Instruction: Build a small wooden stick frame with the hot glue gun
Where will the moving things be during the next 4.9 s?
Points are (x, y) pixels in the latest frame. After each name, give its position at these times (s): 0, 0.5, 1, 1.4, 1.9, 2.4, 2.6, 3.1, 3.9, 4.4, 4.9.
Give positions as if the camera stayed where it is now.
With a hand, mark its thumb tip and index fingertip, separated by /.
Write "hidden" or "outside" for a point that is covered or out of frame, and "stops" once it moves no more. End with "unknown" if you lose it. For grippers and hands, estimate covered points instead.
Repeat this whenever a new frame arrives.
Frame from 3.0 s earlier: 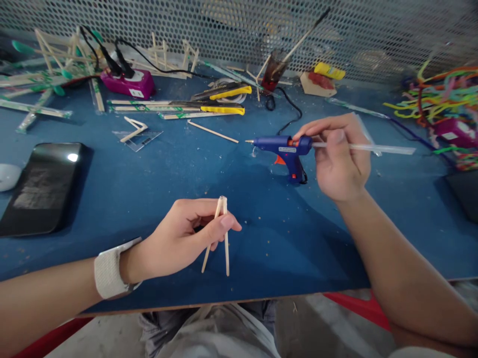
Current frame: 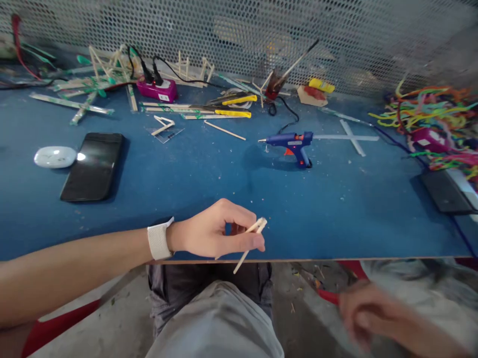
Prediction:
wooden stick frame: (254, 235) (243, 212) (235, 189) (232, 188) (235, 188) (236, 191) (231, 185) (237, 186) (244, 184) (250, 193) (251, 195)
left hand: (270, 241)/(260, 257) (261, 208)/(256, 224) (253, 181)/(249, 198) (253, 179)/(246, 194) (259, 182)/(247, 200) (247, 190)/(239, 205) (246, 187)/(251, 191) (247, 189)/(251, 187) (250, 190)/(245, 189) (252, 201)/(244, 199) (252, 202)/(244, 200)

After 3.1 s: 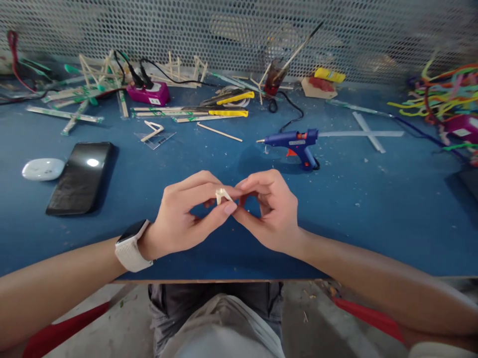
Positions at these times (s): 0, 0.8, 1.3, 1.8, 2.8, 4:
wooden stick frame: (223, 198) (232, 195) (236, 208) (236, 210) (235, 208) (241, 209)
left hand: (235, 202)/(240, 198) (238, 202)/(233, 201) (240, 215)/(232, 213) (241, 217)/(232, 214) (237, 210)/(233, 214) (241, 215)/(235, 220)
right hand: (225, 207)/(239, 191) (223, 213)/(235, 196) (235, 221)/(238, 193) (235, 214)/(247, 192) (231, 210)/(233, 198) (239, 211)/(239, 193)

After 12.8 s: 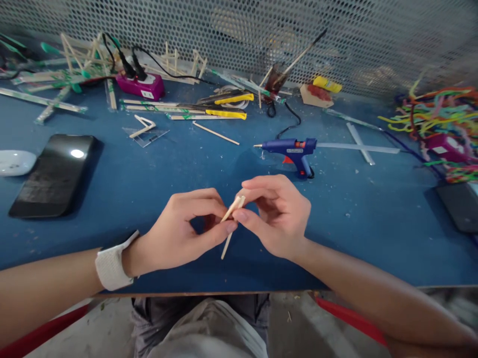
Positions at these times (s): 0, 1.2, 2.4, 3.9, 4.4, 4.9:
wooden stick frame: (233, 213) (239, 224) (241, 226) (232, 226) (228, 228) (233, 231)
left hand: (236, 220)/(228, 232) (235, 230)/(231, 237) (236, 226)/(234, 236) (241, 226)/(230, 238) (235, 226)/(229, 234) (239, 228)/(232, 231)
right hand: (229, 213)/(240, 187) (222, 231)/(232, 222) (225, 227)/(235, 222) (237, 245)/(220, 211) (240, 257)/(220, 220) (254, 252)/(233, 218)

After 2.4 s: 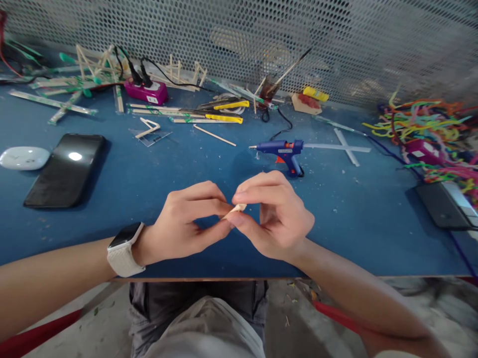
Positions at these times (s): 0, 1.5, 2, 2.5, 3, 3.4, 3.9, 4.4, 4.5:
wooden stick frame: (237, 210) (230, 209) (226, 211) (230, 214) stops
left hand: (233, 213)/(231, 221) (237, 212)/(228, 223) (232, 211)/(227, 218) (235, 214)/(229, 217) (237, 218)/(229, 218) (234, 214)/(228, 219) (238, 222)/(231, 213) (233, 213)/(229, 220) (233, 213)/(228, 218)
right hand: (223, 210)/(231, 201) (233, 223)/(220, 191) (236, 234)/(220, 199) (248, 229)/(230, 197) (244, 233)/(227, 203) (244, 239)/(227, 201) (238, 246)/(226, 206) (235, 221)/(228, 206) (232, 220)/(226, 205)

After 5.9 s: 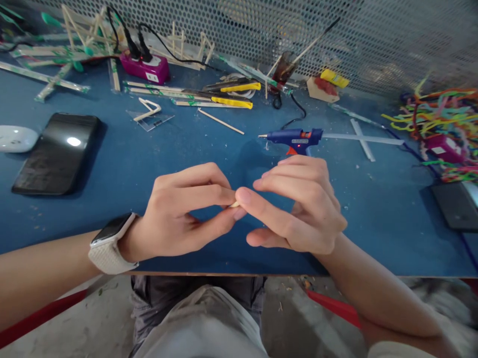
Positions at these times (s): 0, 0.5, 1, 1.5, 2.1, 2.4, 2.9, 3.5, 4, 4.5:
left hand: (242, 208)/(235, 218) (240, 208)/(236, 219) (243, 211)/(242, 215) (241, 213)/(241, 213) (239, 211)/(239, 215) (240, 209)/(238, 213) (240, 207)/(240, 210) (239, 206)/(237, 211) (238, 203)/(235, 210) (237, 201)/(232, 208)
right hand: (245, 243)/(228, 201) (238, 238)/(226, 208) (242, 246)/(235, 198) (245, 220)/(239, 197) (234, 210)/(236, 208) (229, 210)/(236, 198) (237, 200)/(244, 196) (240, 200)/(237, 203) (236, 198)/(237, 199) (236, 196)/(238, 198)

